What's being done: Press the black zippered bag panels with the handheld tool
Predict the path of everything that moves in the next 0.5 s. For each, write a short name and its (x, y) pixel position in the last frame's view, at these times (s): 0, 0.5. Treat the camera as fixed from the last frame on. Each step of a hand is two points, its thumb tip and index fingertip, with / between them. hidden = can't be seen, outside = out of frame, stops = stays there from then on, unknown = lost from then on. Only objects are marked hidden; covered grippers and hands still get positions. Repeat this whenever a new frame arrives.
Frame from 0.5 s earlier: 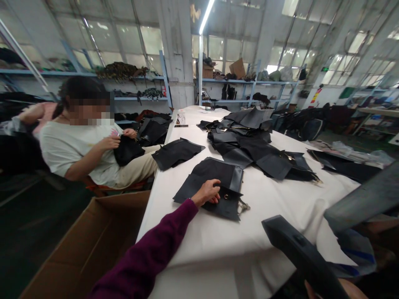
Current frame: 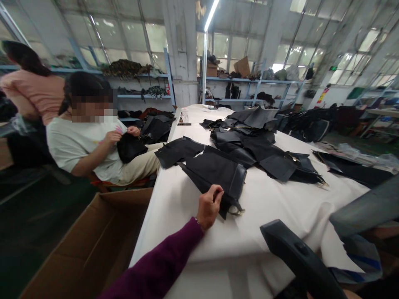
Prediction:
left hand: (223, 194)/(223, 192) (223, 204)/(227, 201)

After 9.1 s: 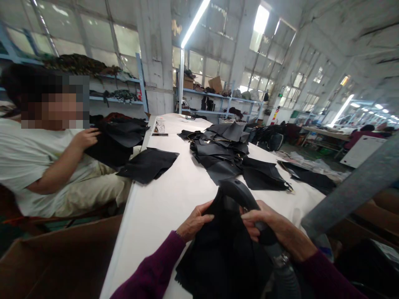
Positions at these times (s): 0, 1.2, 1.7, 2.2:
black handheld tool with hose: (246, 202) hidden hidden (249, 249)
black zippered bag panel: (221, 253) hidden (241, 224) (237, 214)

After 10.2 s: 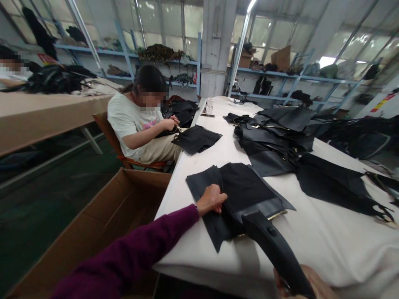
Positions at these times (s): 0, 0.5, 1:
black zippered bag panel: (240, 198) (251, 197) (252, 216)
left hand: (224, 199)/(222, 199) (228, 186)/(227, 186) (240, 205)/(246, 203)

